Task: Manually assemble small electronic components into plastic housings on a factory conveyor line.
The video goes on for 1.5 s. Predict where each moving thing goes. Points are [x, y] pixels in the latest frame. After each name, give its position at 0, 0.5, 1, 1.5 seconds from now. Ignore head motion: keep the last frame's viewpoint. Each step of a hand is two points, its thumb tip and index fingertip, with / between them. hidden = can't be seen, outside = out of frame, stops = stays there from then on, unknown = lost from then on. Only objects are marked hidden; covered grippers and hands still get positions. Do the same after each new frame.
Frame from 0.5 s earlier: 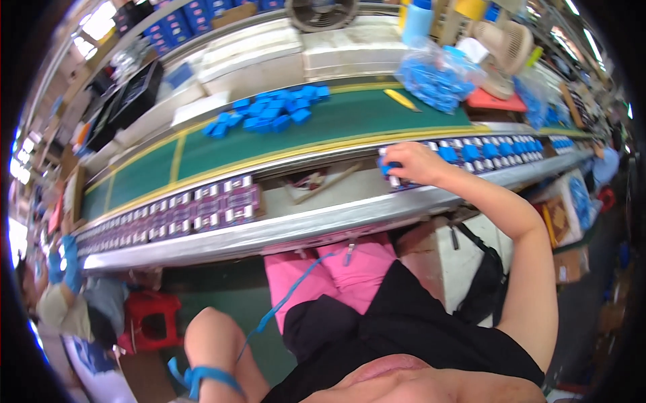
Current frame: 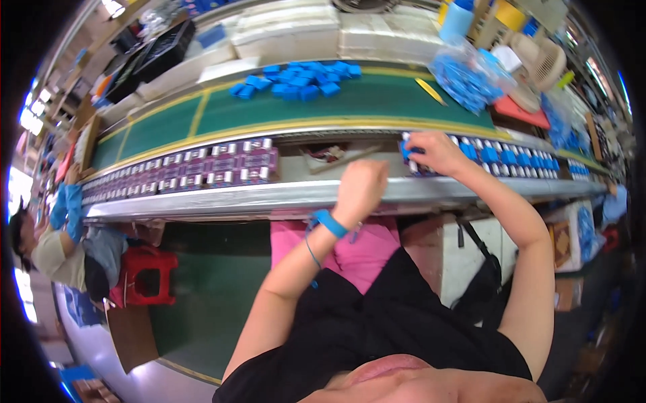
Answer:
small blue cube component: [409, 150] [409, 151] [408, 152] [423, 146]
left hand: [385, 170]/[385, 166] [407, 164]/[402, 169] [404, 162]/[401, 167] [359, 180]/[361, 176]
right hand: [413, 158]/[410, 150] [412, 160]/[408, 152] [411, 158]/[406, 151] [414, 153]/[401, 109]

